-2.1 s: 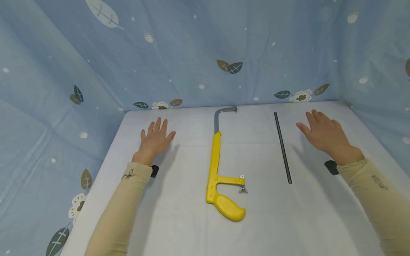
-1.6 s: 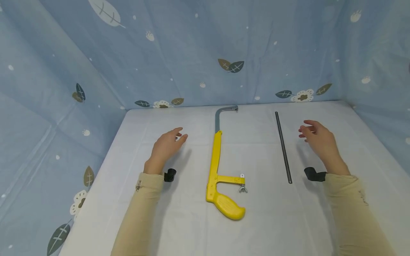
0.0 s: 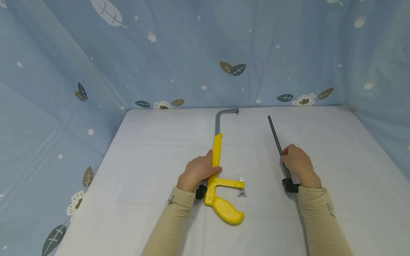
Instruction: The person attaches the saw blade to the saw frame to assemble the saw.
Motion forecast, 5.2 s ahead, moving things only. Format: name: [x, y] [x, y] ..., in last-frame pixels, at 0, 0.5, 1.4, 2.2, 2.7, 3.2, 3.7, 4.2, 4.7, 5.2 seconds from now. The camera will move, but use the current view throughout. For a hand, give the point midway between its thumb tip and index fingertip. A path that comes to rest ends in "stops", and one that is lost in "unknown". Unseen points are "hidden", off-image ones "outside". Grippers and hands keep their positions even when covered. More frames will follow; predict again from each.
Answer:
thin metal saw blade: [280, 150] [280, 150] [275, 142] [246, 143] [242, 144] stops
right hand: [285, 157] [284, 158] [278, 146] [246, 144] [242, 145] stops

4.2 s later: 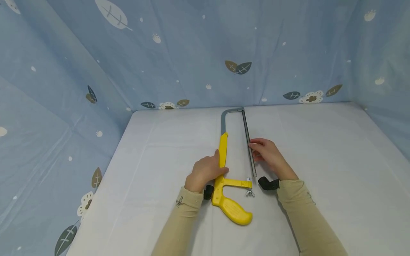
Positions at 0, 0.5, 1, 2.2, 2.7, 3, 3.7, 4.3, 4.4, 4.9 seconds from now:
right hand: [249, 144] [247, 145] [247, 146] [245, 150] [248, 181] [250, 195] [250, 201] stops

